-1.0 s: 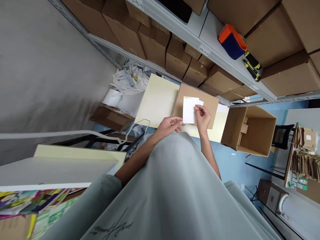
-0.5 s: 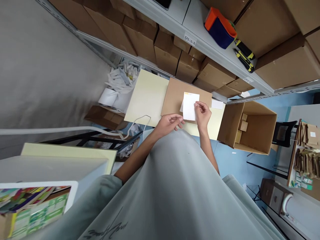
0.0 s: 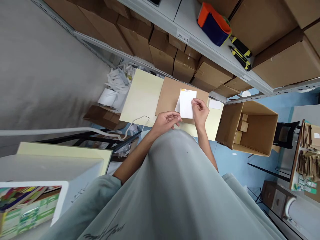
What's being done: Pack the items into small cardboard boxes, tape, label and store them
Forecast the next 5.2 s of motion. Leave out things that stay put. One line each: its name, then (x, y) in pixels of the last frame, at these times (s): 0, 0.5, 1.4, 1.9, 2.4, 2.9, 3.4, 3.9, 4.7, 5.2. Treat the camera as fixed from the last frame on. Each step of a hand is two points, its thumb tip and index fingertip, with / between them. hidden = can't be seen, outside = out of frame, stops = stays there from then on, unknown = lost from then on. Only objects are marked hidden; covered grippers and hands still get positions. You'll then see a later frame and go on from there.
white shipping label with yellow mark: (187, 103) (187, 104) (173, 107) (180, 111) (200, 101) (158, 148) (206, 97) (195, 107) (188, 108) (178, 109)
white label backing paper: hidden hidden hidden (164, 106) (67, 68) hidden hidden hidden hidden hidden
left hand: (183, 118)/(180, 117) (181, 118)/(178, 117) (178, 117)/(176, 118) (153, 105)/(153, 106) (82, 74)/(78, 75) (91, 62)/(83, 52) (181, 99)/(180, 102) (194, 102)/(188, 104) (185, 102)/(180, 105) (175, 103)/(170, 104)
right hand: (193, 100)/(192, 100) (192, 100)/(191, 100) (177, 116)/(178, 116) (188, 110)/(189, 112) (204, 110)/(204, 111) (177, 154)/(176, 158) (213, 105)/(212, 107) (192, 122)/(190, 122) (194, 114)/(193, 116) (186, 118)/(185, 120)

